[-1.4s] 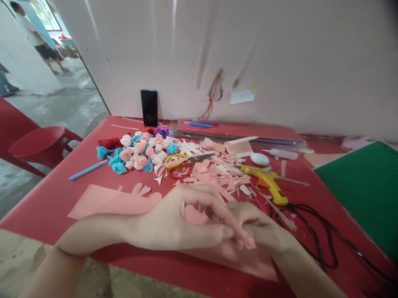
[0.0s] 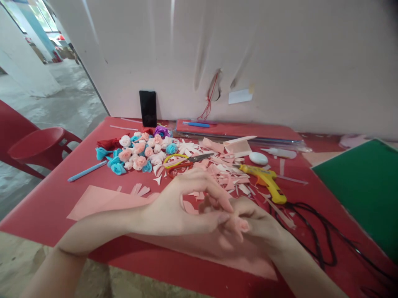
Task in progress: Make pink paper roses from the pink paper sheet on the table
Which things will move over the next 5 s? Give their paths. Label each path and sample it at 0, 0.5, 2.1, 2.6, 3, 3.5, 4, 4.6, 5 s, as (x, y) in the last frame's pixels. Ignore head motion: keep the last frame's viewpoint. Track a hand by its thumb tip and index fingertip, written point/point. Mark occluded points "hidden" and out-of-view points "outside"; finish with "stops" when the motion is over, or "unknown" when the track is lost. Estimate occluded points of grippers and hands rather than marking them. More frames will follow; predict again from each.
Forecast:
small pink paper rose bud: (241, 225) (231, 209) (249, 194) (248, 198) (193, 204) (172, 211) (172, 212) (171, 214) (173, 215)
right hand: (237, 224)/(233, 242) (230, 210)/(229, 229) (238, 198)/(229, 205) (247, 203)/(239, 219) (202, 208)/(190, 210) (181, 212)/(176, 211) (183, 212)/(176, 212) stops

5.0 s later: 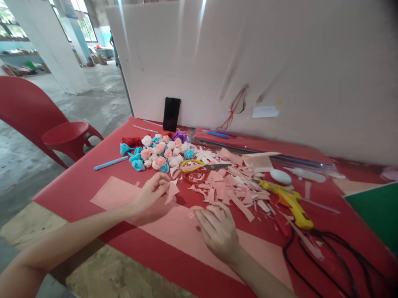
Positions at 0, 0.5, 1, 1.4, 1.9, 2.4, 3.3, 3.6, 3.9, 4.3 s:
small pink paper rose bud: (192, 215) (302, 243) (307, 244) (311, 230) (281, 219) (272, 208) (268, 205) (263, 199) (265, 199) (298, 208)
pink paper petal: (172, 190) (202, 211) (276, 201) (281, 212) (279, 205) (272, 201) (277, 208) (273, 204) (275, 206) (286, 210)
left hand: (169, 182)/(168, 184) (188, 198)/(197, 212) (270, 199)/(294, 160) (271, 200)/(278, 195) (271, 211)/(294, 216) (277, 213)/(281, 219) (273, 212)/(271, 216) (271, 204)/(262, 212) (270, 204)/(264, 211) (270, 196)/(284, 198)
right hand: (204, 215)/(193, 213) (279, 224)/(262, 218) (284, 223)/(260, 212) (285, 217)/(269, 214) (265, 210)/(253, 215) (263, 207)/(253, 213) (265, 205)/(260, 209) (265, 203)/(261, 208) (263, 206)/(257, 215) (284, 218)/(280, 229)

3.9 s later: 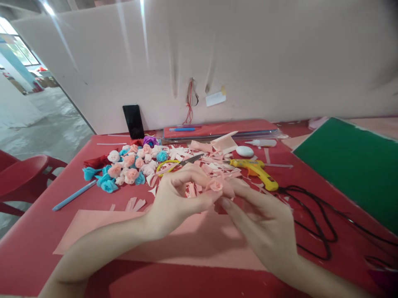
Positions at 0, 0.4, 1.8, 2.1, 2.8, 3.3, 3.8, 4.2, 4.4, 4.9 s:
small pink paper rose bud: (217, 185) (241, 185) (224, 206) (225, 208) (228, 210) (230, 206) (224, 208) (228, 212) (228, 210) (233, 206)
pink paper petal: (226, 190) (233, 191) (223, 218) (227, 222) (230, 225) (232, 219) (230, 220) (233, 222) (233, 220) (238, 217)
left hand: (222, 190)/(217, 199) (213, 184)/(226, 180) (227, 215)/(238, 211) (230, 214)/(234, 218) (228, 215)/(242, 216) (231, 212)/(246, 217) (235, 214)/(234, 216) (233, 213)/(226, 218) (236, 214)/(222, 218) (234, 209)/(227, 215)
right hand: (218, 192)/(216, 204) (234, 200)/(233, 214) (220, 218)/(224, 237) (229, 215)/(227, 231) (234, 218)/(242, 247) (226, 213)/(234, 243) (234, 212)/(226, 227) (225, 213)/(225, 225) (228, 211)/(226, 230) (233, 209)/(243, 239)

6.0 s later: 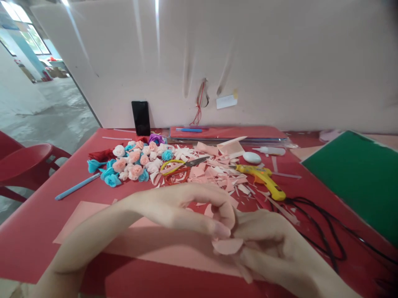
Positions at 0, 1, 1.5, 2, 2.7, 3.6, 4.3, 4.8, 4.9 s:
small pink paper rose bud: (219, 238) (233, 219) (242, 212) (242, 216) (238, 211) (239, 209) (254, 215) (259, 219) (258, 219)
pink paper petal: (228, 246) (242, 232) (246, 223) (246, 226) (243, 225) (240, 223) (255, 230) (259, 234) (259, 235)
left hand: (234, 235)/(219, 235) (226, 197)/(220, 205) (226, 201)/(228, 210) unknown
right hand: (221, 247)/(220, 271) (241, 235)/(242, 242) (242, 230)/(242, 253) (243, 234)/(242, 260) (235, 229)/(238, 246) (243, 213)/(249, 240) (241, 217)/(252, 246) (246, 223)/(250, 245) (245, 222)/(247, 247)

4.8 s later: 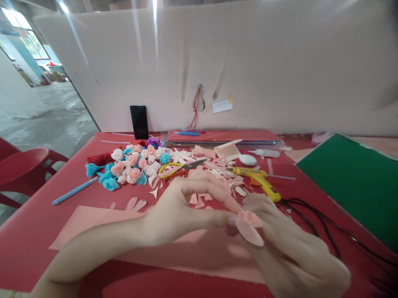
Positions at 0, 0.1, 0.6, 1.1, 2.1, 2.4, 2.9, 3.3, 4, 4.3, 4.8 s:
small pink paper rose bud: (250, 219) (249, 218) (247, 218) (246, 227) (238, 217) (238, 220) (229, 222) (226, 216) (225, 225) (224, 229) (223, 225)
pink paper petal: (250, 233) (250, 234) (247, 233) (249, 243) (247, 233) (248, 236) (239, 236) (237, 230) (235, 237) stops
left hand: (245, 224)/(242, 227) (245, 225)/(245, 227) (251, 228)/(254, 217) (252, 234)/(244, 236) (246, 226)/(245, 230) (252, 237)/(245, 234) (242, 233)/(229, 232) (239, 227)/(227, 227) (232, 236)/(224, 236) (237, 237)/(223, 233) (247, 237)/(226, 230)
right hand: (239, 223)/(242, 244) (238, 222)/(240, 246) (233, 217)/(233, 241) (241, 224)/(236, 247) (238, 220)/(238, 256) (241, 221)/(229, 246) (237, 225)/(231, 251) (223, 219)/(228, 261) (217, 236)/(223, 271) (219, 230)/(223, 273) (222, 228)/(219, 255)

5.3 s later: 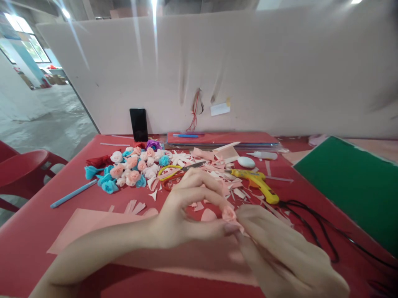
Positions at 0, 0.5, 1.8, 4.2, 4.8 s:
small pink paper rose bud: (229, 214) (230, 218) (232, 210) (242, 221) (235, 216)
pink paper petal: (235, 225) (235, 226) (234, 215) (241, 229) (235, 221)
left hand: (251, 230)/(230, 220) (241, 230)/(231, 226) (230, 217)/(235, 222) (230, 228)/(231, 231) (217, 212)/(223, 225)
right hand: (240, 223)/(230, 232) (230, 221)/(229, 245) (228, 222)/(226, 225) (225, 225)/(221, 234) (223, 214)/(214, 215)

